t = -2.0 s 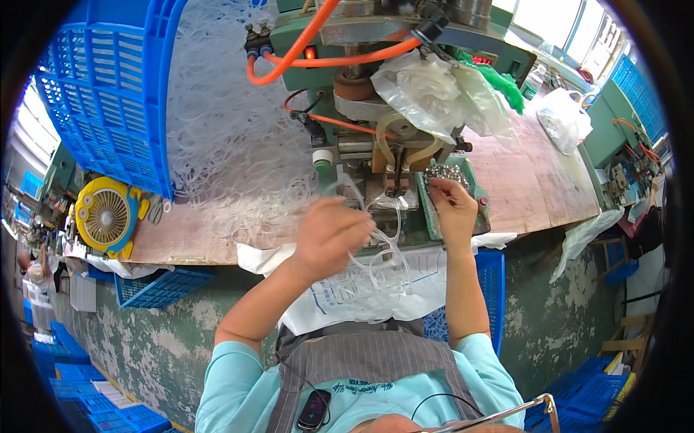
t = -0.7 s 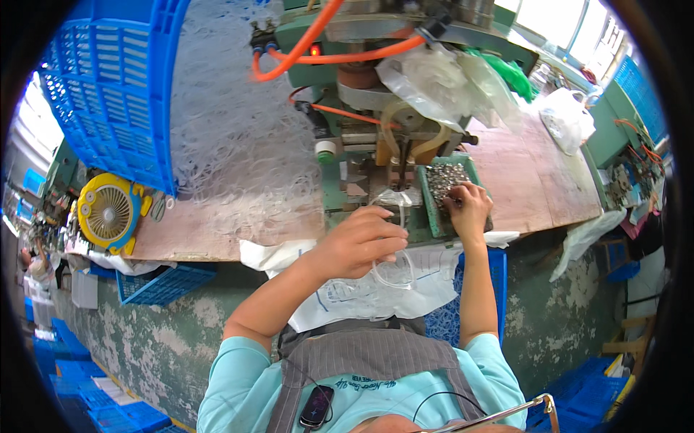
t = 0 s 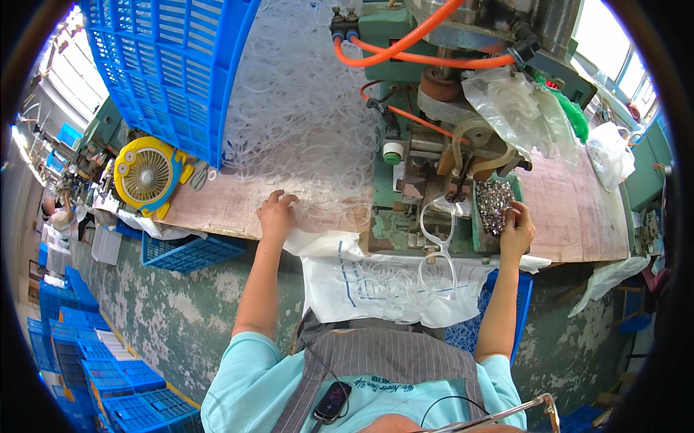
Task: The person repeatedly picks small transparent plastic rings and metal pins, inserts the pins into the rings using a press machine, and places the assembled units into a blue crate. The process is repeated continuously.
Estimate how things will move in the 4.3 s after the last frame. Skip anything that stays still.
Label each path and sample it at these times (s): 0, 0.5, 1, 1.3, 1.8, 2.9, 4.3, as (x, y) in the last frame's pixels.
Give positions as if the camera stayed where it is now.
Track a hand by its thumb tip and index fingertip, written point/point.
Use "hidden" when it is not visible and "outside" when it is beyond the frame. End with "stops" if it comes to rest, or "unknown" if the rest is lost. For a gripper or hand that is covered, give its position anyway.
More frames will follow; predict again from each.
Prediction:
clear plastic eyeglass frame: hidden (335, 187) (433, 234) (435, 237) (438, 250) (443, 249) hidden
left hand: (289, 210)/(294, 200) (348, 191)/(347, 179) (433, 254)/(448, 242) (431, 263)/(445, 254) (436, 266)/(449, 254) (296, 199)/(289, 193) (436, 267)/(450, 257)
right hand: (507, 209)/(510, 207) (498, 203)/(499, 197) (458, 207)/(470, 196) (450, 196)/(472, 184) (506, 203)/(513, 196) (508, 209)/(510, 206) (471, 195)/(486, 180)

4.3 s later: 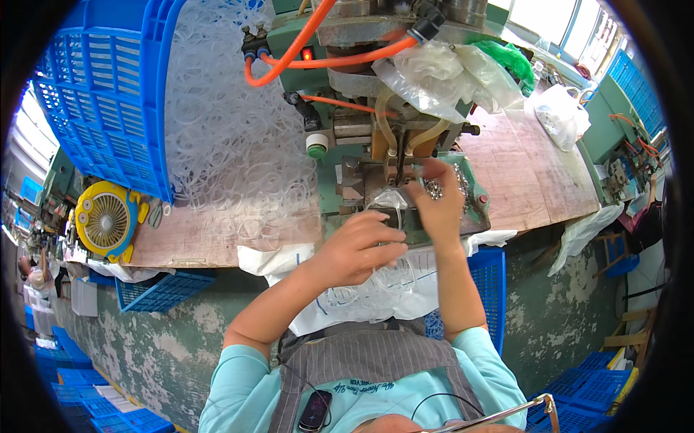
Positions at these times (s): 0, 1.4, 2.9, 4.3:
clear plastic eyeglass frame: hidden (244, 210) (318, 166) (400, 243)
left hand: (392, 263)/(403, 251) (238, 206)/(241, 209) (338, 187)/(336, 172) (281, 215)/(269, 212)
right hand: (417, 184)/(429, 167) (457, 193)/(460, 188) (390, 190)/(413, 163) (469, 191)/(469, 188)

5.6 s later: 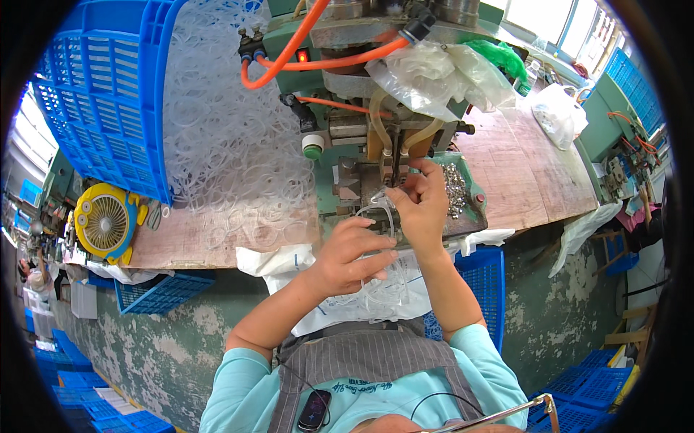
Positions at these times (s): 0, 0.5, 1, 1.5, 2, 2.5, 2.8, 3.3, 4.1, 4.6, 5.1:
clear plastic eyeglass frame: hidden hidden hidden (263, 226) (372, 222) (386, 230) (393, 240) (395, 244) stops
clear plastic eyeglass frame: hidden hidden hidden hidden hidden hidden hidden hidden hidden (262, 202) (384, 229)
left hand: (388, 273)/(393, 255) (392, 265)/(395, 246) (327, 243)/(320, 227) (271, 227)/(264, 220) (379, 250)/(383, 231) (387, 263)/(393, 245) (391, 264)/(398, 249) (392, 264)/(398, 247) (281, 192)/(275, 201) (264, 207)/(265, 203) (385, 266)/(389, 240)
right hand: (388, 190)/(408, 165) (446, 194)/(451, 187) (453, 192)/(455, 188) (456, 193)/(457, 187) (418, 193)/(418, 183) (395, 196)/(411, 171) (400, 189)/(417, 164) (442, 193)/(448, 192) (450, 190)/(454, 188) (444, 190)/(445, 184) (396, 199)/(410, 177)

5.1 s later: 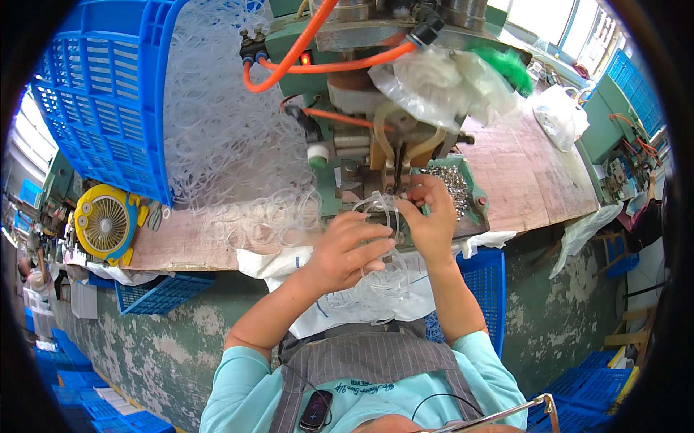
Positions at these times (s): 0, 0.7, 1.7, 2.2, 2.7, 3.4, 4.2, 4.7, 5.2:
clear plastic eyeglass frame: (386, 232) (399, 247) (393, 247) (393, 247) hidden hidden hidden hidden hidden
clear plastic eyeglass frame: hidden hidden (264, 206) (338, 218) (387, 235) (397, 246) stops
clear plastic eyeglass frame: hidden hidden hidden hidden hidden hidden (256, 205) (253, 201) (386, 229)
left hand: (387, 270)/(392, 244) (394, 274)/(400, 248) (256, 202)/(261, 201) (337, 220)/(338, 206) (390, 264)/(396, 248) (396, 266)/(403, 250) (259, 204)/(260, 205) (271, 197)/(272, 192) (390, 261)/(397, 241)
right hand: (399, 202)/(412, 180) (453, 197)/(457, 191) (459, 192)/(460, 189) (424, 192)/(424, 184) (395, 199)/(411, 173) (448, 198)/(453, 198) (459, 192)/(460, 187) (447, 191)/(449, 184) (400, 203)/(411, 190)

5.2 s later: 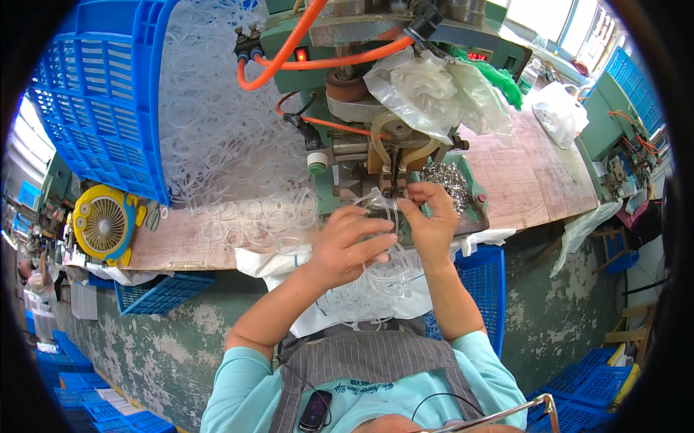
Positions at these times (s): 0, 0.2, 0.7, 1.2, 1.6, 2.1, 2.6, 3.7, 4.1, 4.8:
clear plastic eyeglass frame: (385, 227) (388, 235) (397, 242) (393, 244) (393, 244) (393, 244) (393, 244) hidden hidden hidden
clear plastic eyeglass frame: hidden hidden hidden hidden hidden (244, 213) (304, 203) (394, 241) stops
left hand: (389, 259)/(396, 239) (392, 273)/(397, 253) (394, 267)/(399, 248) (346, 229)/(342, 204) (281, 199)/(275, 190) (249, 205)/(255, 208) (296, 198)/(293, 196) (396, 269)/(401, 253) (395, 264)/(399, 248) (270, 206)/(267, 213)
right hand: (399, 201)/(409, 188) (392, 192)/(408, 174) (464, 183)/(468, 178) (465, 184)/(465, 185) (467, 187)/(466, 184) (461, 187)/(460, 184) (416, 196)/(420, 192) (433, 178)/(446, 163) (446, 195)/(451, 193) (456, 189)/(458, 187)

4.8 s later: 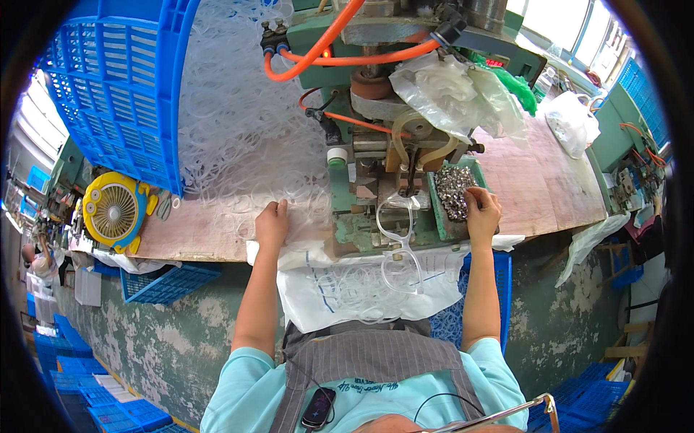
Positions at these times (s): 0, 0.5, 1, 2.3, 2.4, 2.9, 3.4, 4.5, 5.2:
clear plastic eyeglass frame: (282, 206) (269, 194) (385, 224) (404, 243) (404, 243) (404, 243) (404, 243) hidden hidden
clear plastic eyeglass frame: hidden hidden hidden hidden hidden hidden (359, 214) (411, 243) (401, 245)
left hand: (283, 201)/(280, 208) (275, 192)/(271, 190) (383, 237)/(392, 228) (378, 239)/(383, 225) (331, 199)/(324, 183) (288, 182)/(280, 178) (364, 220)/(362, 210) (407, 264)/(412, 249) (303, 170)/(301, 161)
right hand: (468, 193)/(471, 191) (448, 190)/(449, 183) (414, 201)/(427, 182) (465, 191)/(469, 193) (466, 191)/(469, 191) (465, 193)/(466, 189) (436, 193)/(436, 183) (468, 190)/(474, 183) (464, 193)/(466, 190)

